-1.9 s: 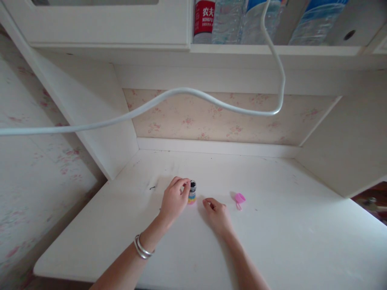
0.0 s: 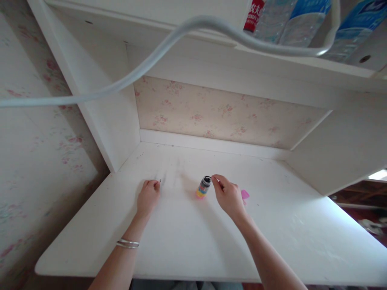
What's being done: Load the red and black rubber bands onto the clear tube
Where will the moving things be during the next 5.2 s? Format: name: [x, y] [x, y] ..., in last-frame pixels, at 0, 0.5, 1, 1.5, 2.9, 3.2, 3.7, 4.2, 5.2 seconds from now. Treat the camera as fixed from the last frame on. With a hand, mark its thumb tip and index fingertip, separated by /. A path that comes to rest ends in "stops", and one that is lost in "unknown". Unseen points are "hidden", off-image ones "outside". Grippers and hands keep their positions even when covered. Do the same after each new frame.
small black rubber band: [160, 181] [160, 181] [161, 181] [161, 182] [200, 175] [214, 177] [212, 177] [211, 177] hidden
left hand: [158, 183]/[158, 184] [158, 183]/[158, 184] [159, 183]/[159, 184] [159, 183]/[159, 185] [197, 180]/[196, 180] [212, 179]/[211, 180] [202, 190]/[210, 181] [202, 189]/[209, 183] [215, 187]/[214, 178]
right hand: [215, 179]/[212, 178] [215, 179]/[212, 178] [209, 186]/[207, 180] [206, 186]/[206, 182] [226, 201]/[220, 202] stops

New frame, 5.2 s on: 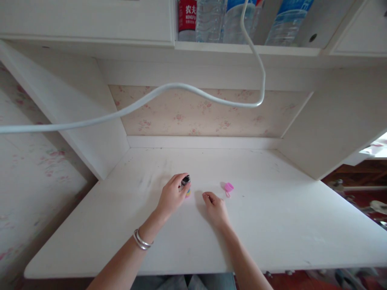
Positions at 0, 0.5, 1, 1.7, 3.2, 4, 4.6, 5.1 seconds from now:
clear tube of colored rubber bands: [186, 185] [190, 187] [190, 189] [186, 196] [185, 209] [188, 209] [178, 218] [186, 209]
pink cap with loop: [229, 187] [229, 187] [227, 189] [203, 173] [193, 193] [197, 196] [186, 208] [196, 196]
left hand: [188, 183]/[189, 175] [192, 192]/[187, 178] [191, 200]/[191, 189] [182, 207]/[189, 192] [182, 209]/[193, 206] [188, 215]/[189, 211] [169, 217]/[184, 225] [185, 216]/[188, 210]
right hand: [205, 194]/[201, 197] [223, 195]/[226, 189] [224, 190]/[222, 183] [205, 169]/[204, 168] [191, 200]/[188, 196] [196, 200]/[191, 195] [186, 213]/[177, 209] [190, 203]/[188, 196]

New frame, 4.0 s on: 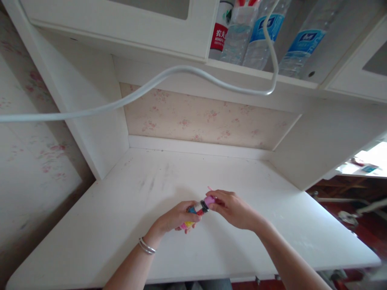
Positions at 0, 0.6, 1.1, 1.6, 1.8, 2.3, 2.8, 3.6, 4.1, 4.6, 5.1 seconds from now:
clear tube of colored rubber bands: [195, 213] [186, 222] [193, 214] [194, 214] [195, 214] [197, 212] [197, 208] [199, 211] [196, 212] [199, 206] [199, 209]
pink cap with loop: [209, 201] [206, 212] [210, 201] [211, 204] [211, 202] [211, 208] [211, 202] [211, 204] [210, 203] [209, 197] [211, 202]
left hand: [201, 220]/[199, 216] [185, 221]/[198, 229] [199, 220]/[199, 215] unknown
right hand: [211, 205]/[205, 200] [210, 216]/[199, 213] [207, 207]/[203, 200] [210, 209]/[203, 203] [209, 207]/[206, 204] [208, 198]/[215, 213] [214, 195]/[210, 184] [209, 198]/[206, 197] [207, 202]/[215, 213] [210, 193]/[206, 196] [210, 191]/[210, 207]

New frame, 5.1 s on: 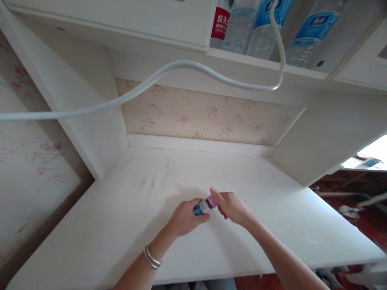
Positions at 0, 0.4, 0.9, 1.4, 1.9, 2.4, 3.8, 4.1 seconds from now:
clear tube of colored rubber bands: [201, 208] [202, 209] [202, 206] [205, 205] [202, 203] [206, 202] [247, 176] [247, 176]
pink cap with loop: [213, 201] [213, 200] [215, 198] [220, 196] [217, 198] [219, 195] [253, 168] [253, 168]
left hand: [209, 216]/[206, 211] [209, 217]/[208, 211] [207, 213]/[206, 196] [210, 216]/[209, 204] [202, 207]/[202, 196] [200, 209]/[203, 195] [202, 212]/[203, 209] [202, 212]/[204, 210]
right hand: [213, 190]/[213, 206] [208, 203]/[211, 205] [210, 200]/[210, 196] [221, 201]/[216, 186] [214, 204]/[213, 190] [204, 207]/[212, 189] [244, 188]/[252, 181] [229, 201]/[230, 199]

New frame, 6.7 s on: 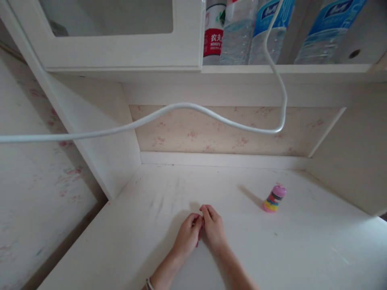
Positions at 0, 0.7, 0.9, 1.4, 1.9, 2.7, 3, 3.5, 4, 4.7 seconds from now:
clear tube of colored rubber bands: [273, 201] [273, 201] [273, 201] [273, 201] [273, 201] [272, 201] [217, 194] [195, 223] [195, 221] [195, 214]
pink cap with loop: [279, 190] [279, 190] [279, 190] [279, 190] [279, 190] [277, 188] [214, 178] [183, 202] stops
left hand: [202, 216]/[204, 223] [203, 221]/[204, 226] [203, 222]/[204, 228] [203, 223]/[205, 228] [203, 222]/[203, 228] [205, 222]/[203, 228] [191, 209]/[195, 208] [179, 202]/[185, 199] [179, 203]/[185, 200] [182, 204]/[185, 203]
right hand: [204, 206]/[200, 212] [201, 208]/[197, 215] [201, 209]/[197, 216] [203, 208]/[199, 214] [259, 200]/[260, 201] [255, 204]/[260, 197] [218, 207]/[216, 197] [201, 215]/[190, 216] [196, 219]/[189, 213] [198, 224]/[194, 210]

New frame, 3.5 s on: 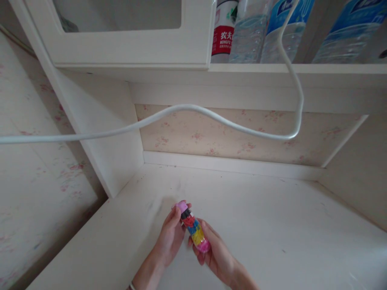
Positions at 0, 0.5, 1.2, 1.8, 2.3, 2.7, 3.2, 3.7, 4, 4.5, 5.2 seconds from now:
clear tube of colored rubber bands: [195, 230] [194, 228] [195, 220] [194, 222] [193, 218] [194, 219] [193, 227] [195, 225] [194, 223] [199, 224] [197, 228]
pink cap with loop: [183, 207] [182, 207] [181, 208] [178, 205] [175, 203] [174, 208] [178, 205] stops
right hand: [201, 222]/[190, 222] [196, 227]/[189, 219] [198, 231]/[194, 216] [206, 215]/[193, 228] [198, 228]/[198, 215] [199, 230]/[200, 219] [202, 220]/[194, 221] [195, 233]/[198, 218] [202, 231]/[198, 220] [198, 232]/[199, 213] [192, 236]/[192, 218]

